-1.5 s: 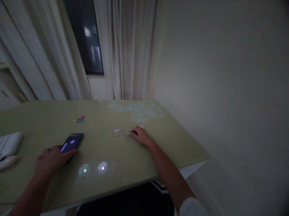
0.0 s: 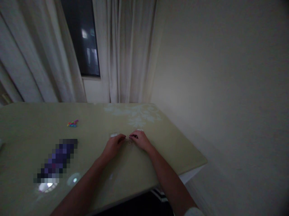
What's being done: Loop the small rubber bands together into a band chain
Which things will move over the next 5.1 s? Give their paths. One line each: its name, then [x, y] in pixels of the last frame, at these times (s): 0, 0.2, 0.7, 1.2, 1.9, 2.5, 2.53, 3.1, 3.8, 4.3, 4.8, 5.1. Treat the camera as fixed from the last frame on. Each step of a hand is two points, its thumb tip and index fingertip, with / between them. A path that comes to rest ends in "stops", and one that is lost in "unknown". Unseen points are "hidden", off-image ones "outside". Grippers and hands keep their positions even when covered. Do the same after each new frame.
small rubber band chain: hidden hidden [128, 138] [127, 137] [126, 136] [123, 135] stops
left hand: [127, 139]/[126, 138] [127, 139]/[126, 138] [128, 138]/[127, 138] [127, 138]/[127, 136] [126, 136]/[125, 138] [124, 134]/[123, 135] [124, 135]/[124, 136] [127, 144]/[125, 144] [124, 135]/[123, 137] [122, 133]/[122, 132] stops
right hand: [130, 137]/[128, 137] [129, 137]/[128, 137] [129, 137]/[128, 137] [128, 136]/[126, 137] [126, 135]/[127, 136] [128, 131]/[129, 132] [129, 131]/[129, 133] [132, 135]/[131, 136] [131, 137]/[131, 137] [134, 136]/[132, 137] [132, 138]/[132, 138] [133, 136]/[132, 135]

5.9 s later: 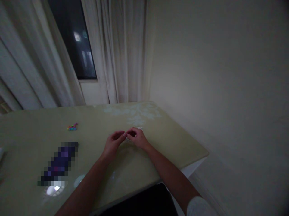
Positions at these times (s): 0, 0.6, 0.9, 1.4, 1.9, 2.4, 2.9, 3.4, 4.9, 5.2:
small rubber band chain: [126, 134] [118, 133] [117, 131] [122, 133] [124, 133] [124, 134] [118, 131] [118, 131] [124, 133] [124, 133]
left hand: [124, 134]/[124, 133] [118, 130]/[118, 129] [116, 129]/[116, 128] [119, 131]/[119, 130] [123, 132]/[123, 131] [124, 133]/[124, 131] [118, 129]/[118, 128] [118, 130]/[118, 129] [124, 131]/[123, 130] [124, 131]/[124, 130]
right hand: [126, 135]/[126, 135] [126, 135]/[125, 136] [127, 140]/[125, 140] [128, 136]/[128, 136] [127, 132]/[127, 132] [126, 134]/[125, 134] [127, 136]/[126, 135] [128, 143]/[128, 142] [127, 134]/[125, 133] [127, 134]/[124, 132]

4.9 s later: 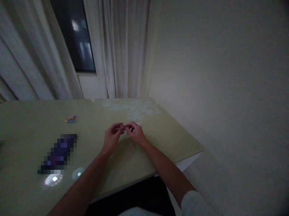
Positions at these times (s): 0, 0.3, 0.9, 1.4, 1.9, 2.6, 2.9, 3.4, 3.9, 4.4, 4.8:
small rubber band chain: [123, 127] [123, 127] [118, 124] [124, 127] [119, 125] [115, 123] [121, 125] [121, 126] [121, 126] [124, 125] [118, 125]
left hand: [123, 125]/[123, 124] [124, 125]/[123, 124] [119, 123]/[118, 121] [124, 126]/[124, 124] [119, 123]/[119, 122] [116, 122]/[115, 120] [122, 124]/[121, 123] [122, 126]/[122, 123] [122, 125]/[122, 123] [126, 127]/[124, 124] [120, 125]/[118, 122]
right hand: [126, 128]/[124, 127] [126, 129]/[123, 126] [128, 136]/[128, 136] [127, 126]/[126, 127] [127, 126]/[125, 126] [125, 131]/[124, 131] [126, 124]/[127, 125] [124, 127]/[125, 127] [125, 126]/[124, 126] [126, 124]/[125, 124] [132, 134]/[132, 134]

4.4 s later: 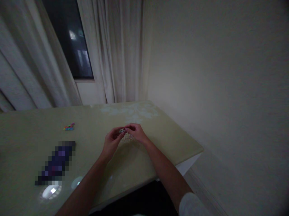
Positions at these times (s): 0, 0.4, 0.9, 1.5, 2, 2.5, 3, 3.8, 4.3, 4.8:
small rubber band chain: [123, 130] [117, 130] [116, 130] [122, 133] [123, 134] [124, 133] [121, 135] [109, 125] [110, 131] [110, 133]
left hand: [124, 132]/[123, 128] [119, 130]/[116, 127] [118, 129]/[116, 127] [125, 132]/[124, 131] [126, 134]/[126, 131] [126, 133]/[124, 129] [127, 134]/[125, 128] [110, 122]/[108, 121] [110, 131]/[109, 128] [112, 130]/[112, 128]
right hand: [124, 129]/[123, 129] [131, 138]/[131, 138] [129, 138]/[129, 138] [124, 134]/[122, 133] [125, 134]/[123, 133] [127, 132]/[122, 131] [122, 134]/[120, 133] [127, 125]/[126, 125] [129, 125]/[128, 126] [130, 125]/[129, 127]

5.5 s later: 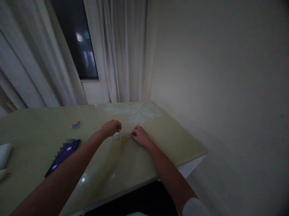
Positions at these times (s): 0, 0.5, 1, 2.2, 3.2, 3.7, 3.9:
left hand: [120, 131]/[120, 128] [129, 138]/[127, 135] [128, 131]/[128, 131] stops
right hand: [131, 136]/[131, 136] [135, 128]/[135, 129] [129, 130]/[130, 131] [129, 130]/[129, 132] [128, 129]/[128, 131] [133, 126]/[132, 128] [136, 133]/[137, 133]

